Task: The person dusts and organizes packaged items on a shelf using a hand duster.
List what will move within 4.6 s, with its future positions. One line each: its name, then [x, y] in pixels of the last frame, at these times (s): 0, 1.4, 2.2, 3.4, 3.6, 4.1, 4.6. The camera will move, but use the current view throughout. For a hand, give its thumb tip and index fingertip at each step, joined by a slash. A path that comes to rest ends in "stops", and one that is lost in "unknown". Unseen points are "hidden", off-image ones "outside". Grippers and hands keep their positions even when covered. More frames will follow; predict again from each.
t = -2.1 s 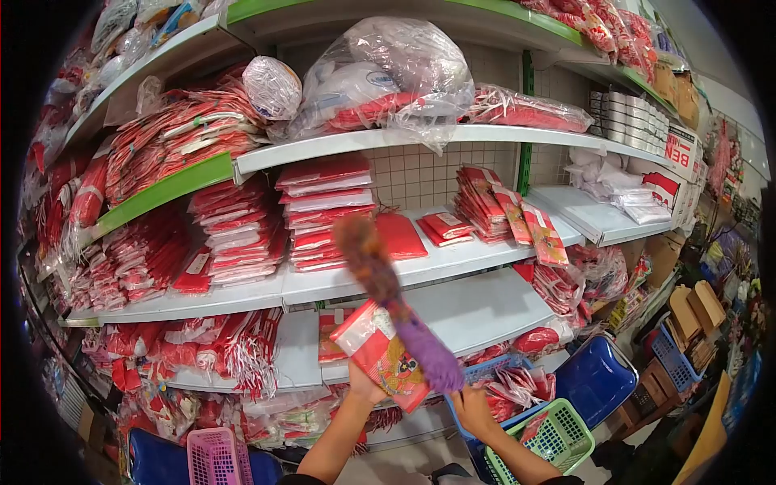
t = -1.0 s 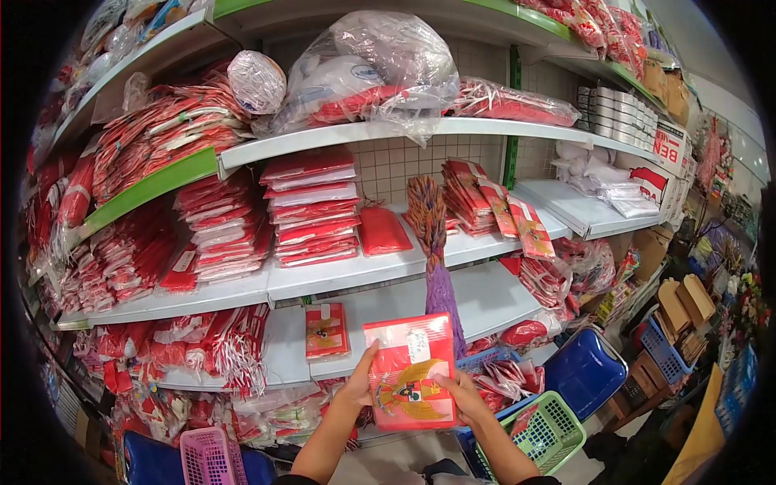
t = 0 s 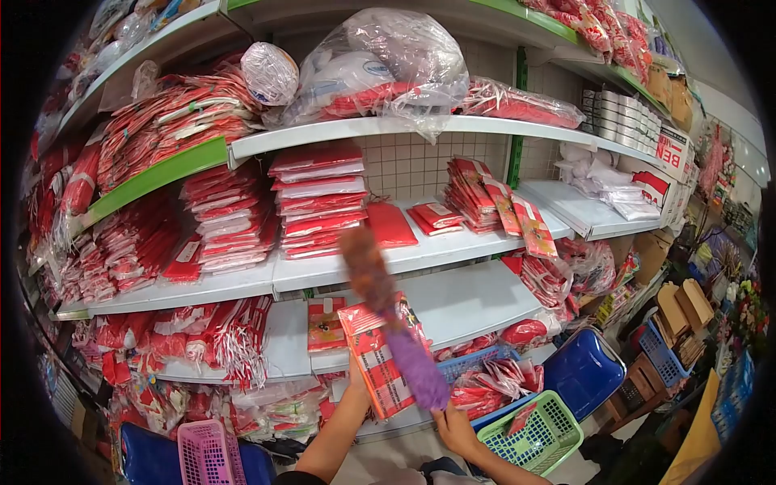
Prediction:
purple and brown feather duster: [398, 338] [385, 326] [413, 218] stops
red flag packet with gold eagle: [387, 355] [391, 329] [396, 299] [345, 337] [330, 328] [330, 335] [327, 323]
left hand: [350, 337]/[378, 330] [348, 316]/[386, 301] [368, 270]/[406, 265] [327, 352]/[322, 338] [314, 331]/[308, 317] [314, 334]/[307, 322] [345, 352]/[339, 334]
right hand: [434, 413]/[441, 400] [434, 393]/[439, 380] [428, 248]/[425, 247] [358, 334]/[353, 317] [341, 319]/[340, 305] [342, 325]/[343, 314] [411, 356]/[409, 343]

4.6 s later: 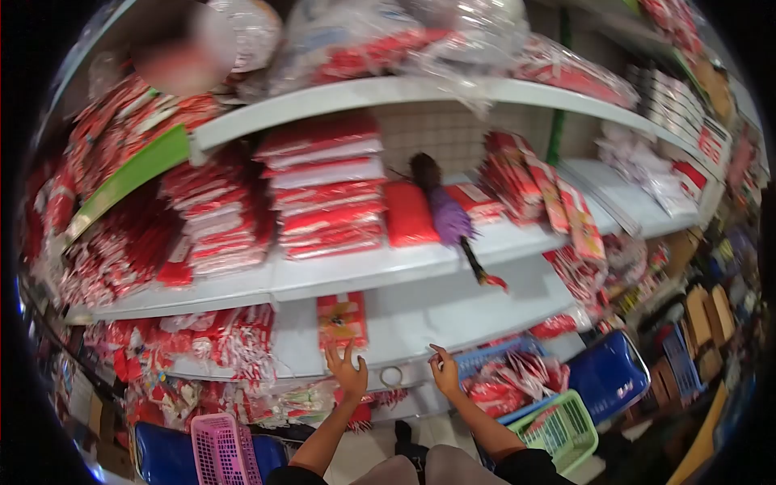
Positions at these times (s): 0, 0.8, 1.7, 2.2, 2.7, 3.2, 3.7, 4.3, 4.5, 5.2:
purple and brown feather duster: [445, 211] [445, 211] [445, 211] [445, 211] [445, 211] [445, 211] [445, 211] [444, 206] [447, 203] [413, 327]
red flag packet with gold eagle: hidden hidden [515, 394] [512, 393] [522, 391] [564, 350] [559, 331] [428, 327] [401, 328] [434, 324]
left hand: [360, 359]/[354, 340] [495, 401]/[495, 386] [510, 390]/[501, 382] [504, 385]/[507, 371] [519, 377]/[521, 374] [537, 339]/[550, 352] [536, 319]/[547, 328] [381, 291]/[422, 281] [350, 299]/[393, 288] [383, 311]/[423, 302]
right hand: [434, 360]/[432, 347] [520, 411]/[520, 406] [532, 377]/[533, 365] [534, 390]/[534, 376] [533, 383]/[531, 381] [577, 347]/[575, 337] [587, 323]/[590, 302] [465, 245]/[469, 270] [461, 265]/[455, 269] [477, 398]/[480, 407]

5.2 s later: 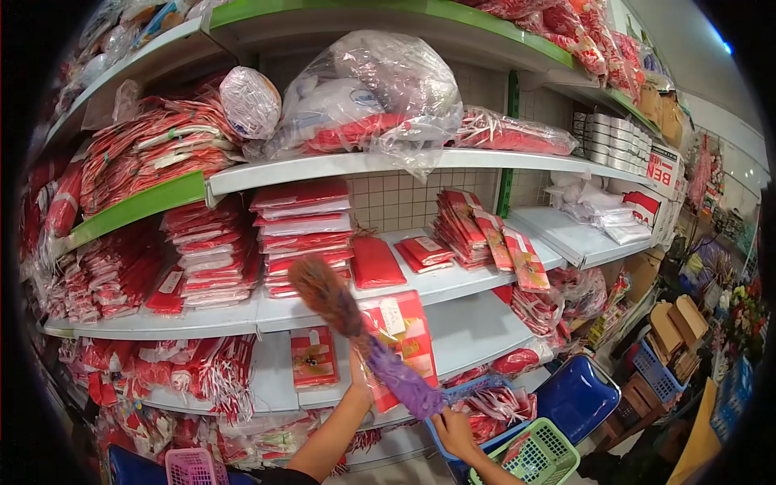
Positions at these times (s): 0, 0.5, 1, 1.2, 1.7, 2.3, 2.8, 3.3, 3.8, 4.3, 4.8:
purple and brown feather duster: [378, 355] [455, 350] [451, 386] [448, 389] [494, 340] [547, 318] [510, 320] [460, 368] [440, 379] [473, 356] [433, 278]
red flag packet with gold eagle: [395, 348] [449, 359] [463, 344] [461, 343] [475, 365] [508, 385] [508, 407] [468, 374] [465, 369] [441, 363] [423, 348]
left hand: [352, 338]/[385, 330] [416, 349]/[452, 341] [437, 341]/[469, 327] [430, 339]/[462, 325] [457, 349]/[492, 338] [493, 355]/[511, 355] [497, 375]/[509, 378] [438, 361]/[461, 356] [429, 363]/[455, 353] [416, 351]/[440, 338] [392, 331]/[422, 317]
right hand: [438, 411]/[443, 420] [491, 418]/[494, 421] [507, 431]/[510, 429] [507, 432]/[509, 430] [521, 413]/[524, 414] [543, 389]/[534, 387] [517, 402]/[519, 395] [513, 426]/[517, 424] [513, 426]/[519, 423] [513, 429]/[516, 426] [479, 353]/[480, 354]

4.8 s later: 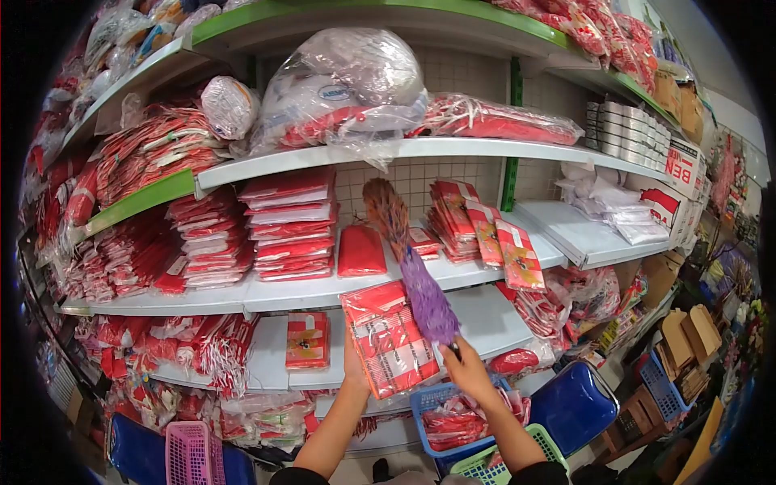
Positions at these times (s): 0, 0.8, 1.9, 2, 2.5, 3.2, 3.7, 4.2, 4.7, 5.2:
purple and brown feather duster: [413, 269] [391, 252] stops
red flag packet with gold eagle: [388, 338] [378, 344] [324, 357] [317, 353] [308, 352] [308, 341] stops
left hand: [350, 318]/[383, 307] [335, 326]/[368, 317] [301, 369]/[300, 358] [296, 361]/[295, 351] [291, 355]/[290, 336] [352, 374]/[355, 364] [450, 435]/[452, 428] [475, 433]/[477, 423] stops
right hand: [444, 350]/[447, 351] [434, 322]/[426, 326] [326, 354]/[328, 339] [319, 347]/[321, 332] [316, 351]/[313, 340] [386, 385]/[383, 373] [480, 445]/[480, 433] [500, 419]/[501, 411] [490, 420]/[492, 417] [484, 417]/[486, 410]

